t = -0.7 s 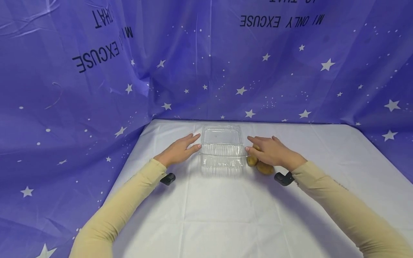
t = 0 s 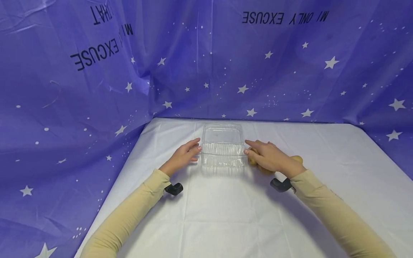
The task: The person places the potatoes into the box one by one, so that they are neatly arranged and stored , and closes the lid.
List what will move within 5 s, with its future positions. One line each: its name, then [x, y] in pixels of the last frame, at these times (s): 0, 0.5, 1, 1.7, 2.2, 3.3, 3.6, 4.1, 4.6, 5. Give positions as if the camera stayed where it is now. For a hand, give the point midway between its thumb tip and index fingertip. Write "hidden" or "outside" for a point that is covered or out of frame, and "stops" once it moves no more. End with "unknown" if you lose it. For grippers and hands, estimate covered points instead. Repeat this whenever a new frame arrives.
left hand: [199, 143] [200, 148] [201, 155] [201, 158] stops
right hand: [245, 146] [244, 152] [244, 162] [245, 165] [245, 165] [290, 152] [291, 158] [291, 161] stops

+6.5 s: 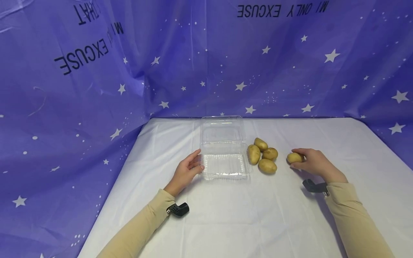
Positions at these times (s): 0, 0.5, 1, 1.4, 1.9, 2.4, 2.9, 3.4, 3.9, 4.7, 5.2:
small yellow potato: [295, 158] [294, 158] [297, 154] [294, 152] [286, 149] [269, 146] [242, 143] [222, 145] [215, 150] [210, 154] [208, 157]
right hand: [292, 159] [292, 159] [293, 155] [291, 153] [284, 149] [265, 147] [239, 144] [219, 147] [211, 152] [207, 157] [207, 158]

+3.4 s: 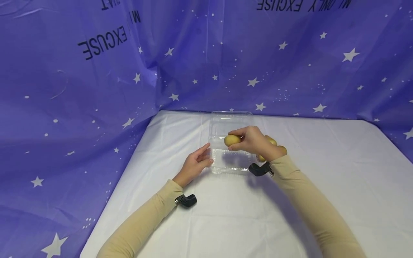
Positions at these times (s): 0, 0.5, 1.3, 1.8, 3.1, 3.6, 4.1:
small yellow potato: [232, 140] [224, 144] [219, 148] [217, 151] [219, 154] stops
right hand: [228, 142] [220, 147] [216, 151] [215, 153] [218, 150] [230, 139] [260, 133]

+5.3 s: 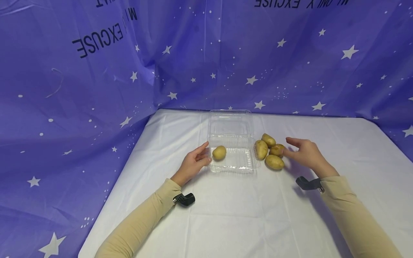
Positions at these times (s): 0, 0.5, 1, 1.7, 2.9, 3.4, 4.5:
brownish potato: [277, 150] [277, 150] [278, 150] [278, 150] [281, 146] [276, 143] [237, 145]
right hand: [284, 145] [280, 147] [278, 148] [278, 149] [281, 145] [276, 143] [237, 144]

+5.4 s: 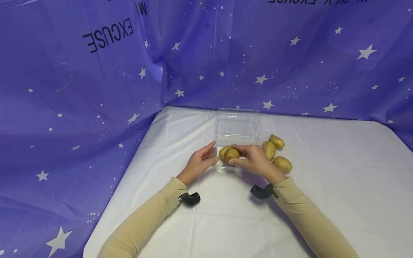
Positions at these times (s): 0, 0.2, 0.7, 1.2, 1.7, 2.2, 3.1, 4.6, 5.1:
right hand: [230, 154] [228, 155] [226, 155] [225, 159] [225, 157] [247, 139] [290, 145] [280, 164] [280, 165]

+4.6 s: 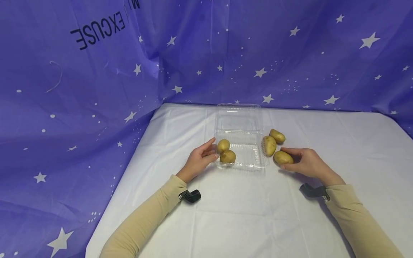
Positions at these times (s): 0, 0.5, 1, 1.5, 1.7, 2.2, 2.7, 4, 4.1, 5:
large oval yellow potato: [283, 158] [283, 158] [283, 158] [284, 157] [285, 156] [287, 153] [285, 145] [244, 142] [244, 142] [240, 146]
right hand: [281, 159] [281, 160] [281, 160] [282, 160] [283, 158] [286, 155] [283, 146] [242, 143] [241, 144] [238, 144]

